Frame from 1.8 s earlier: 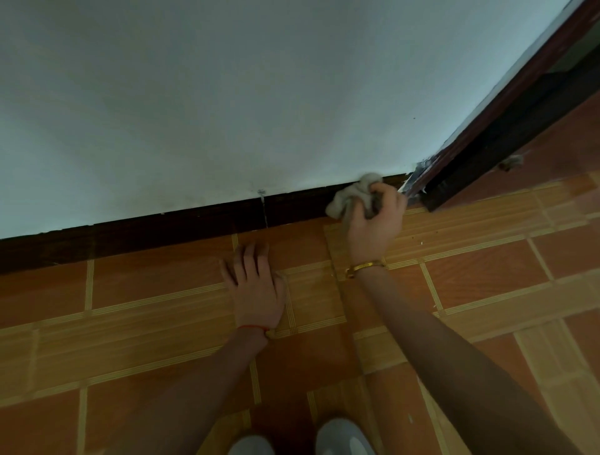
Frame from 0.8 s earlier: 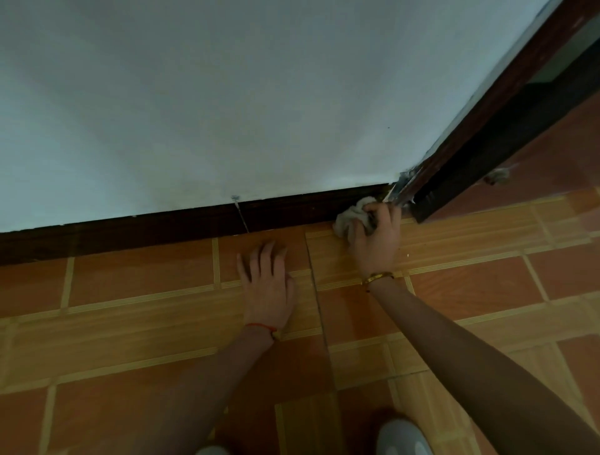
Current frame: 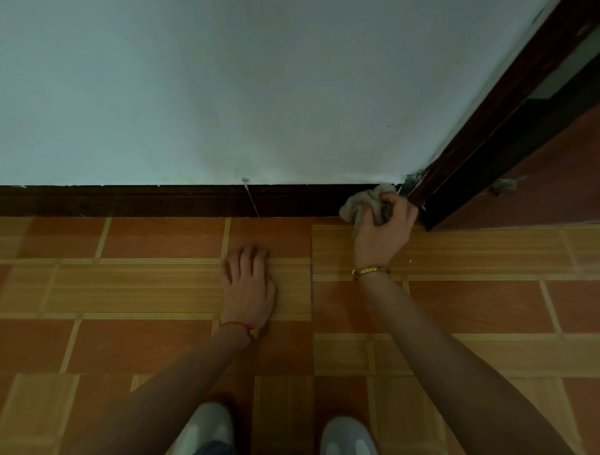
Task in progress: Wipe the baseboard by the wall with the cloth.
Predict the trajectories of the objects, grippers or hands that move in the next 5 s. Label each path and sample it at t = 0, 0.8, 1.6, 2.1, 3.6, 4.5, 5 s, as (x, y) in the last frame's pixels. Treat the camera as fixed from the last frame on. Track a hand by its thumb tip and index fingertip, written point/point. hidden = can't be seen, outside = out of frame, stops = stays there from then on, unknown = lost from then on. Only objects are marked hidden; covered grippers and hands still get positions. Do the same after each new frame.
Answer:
gray cleaning cloth: (367, 204) (332, 205) (287, 207) (381, 201) (353, 223) (327, 223) (339, 223)
left hand: (269, 276)/(263, 254) (272, 270)/(263, 248) (272, 271)/(262, 248) (271, 270)/(263, 249) (271, 269)/(263, 248) (268, 269)/(261, 247) (227, 274)/(222, 251)
right hand: (368, 206)/(380, 198) (331, 213)/(341, 200) (291, 215)/(295, 201) (382, 205)/(393, 196) (360, 229)/(364, 213) (329, 232)/(334, 221) (339, 229)/(348, 217)

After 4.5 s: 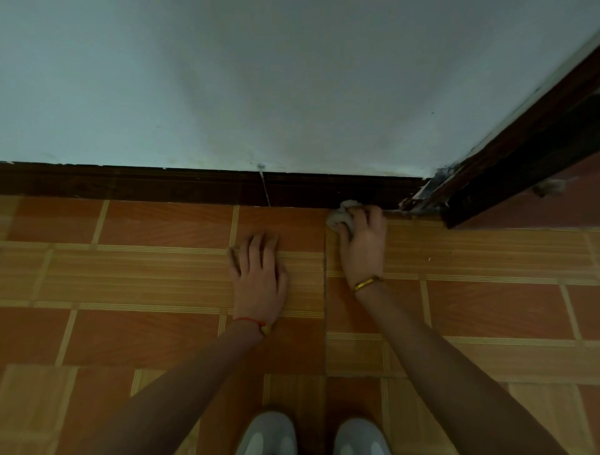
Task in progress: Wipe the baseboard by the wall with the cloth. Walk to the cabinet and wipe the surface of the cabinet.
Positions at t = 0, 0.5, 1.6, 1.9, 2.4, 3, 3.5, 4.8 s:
gray cleaning cloth: (343, 217) (355, 217) (268, 215) (215, 213) (285, 214) (246, 215) (385, 217) (371, 211)
left hand: (279, 263)/(272, 239) (236, 266)/(230, 241) (213, 267)/(202, 243) (210, 267)/(201, 242) (212, 267)/(203, 243) (211, 268)/(202, 243) (216, 271)/(208, 246) (252, 273)/(249, 247)
right hand: (344, 226)/(351, 214) (355, 223)/(366, 211) (271, 224)/(273, 209) (220, 221)/(222, 210) (286, 221)/(290, 209) (255, 224)/(254, 211) (392, 230)/(396, 217) (374, 221)/(377, 206)

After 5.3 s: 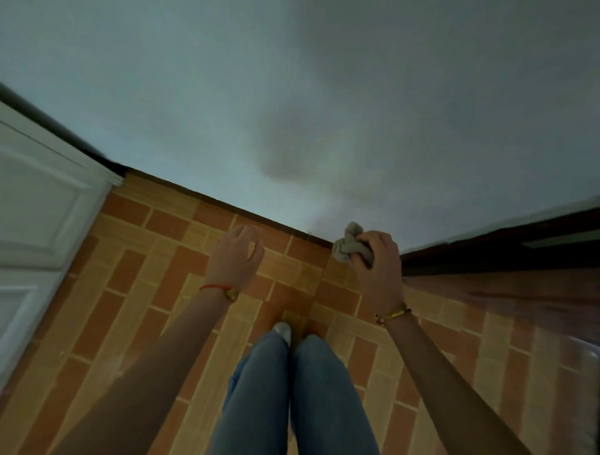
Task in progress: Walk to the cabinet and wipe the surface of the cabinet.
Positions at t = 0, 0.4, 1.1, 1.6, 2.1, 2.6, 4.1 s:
gray cleaning cloth: (352, 246) (358, 194) hidden hidden hidden hidden hidden
left hand: (257, 241)/(257, 231) (87, 275)/(95, 234) unknown
right hand: (352, 250)/(356, 245) (359, 207)/(370, 180) unknown

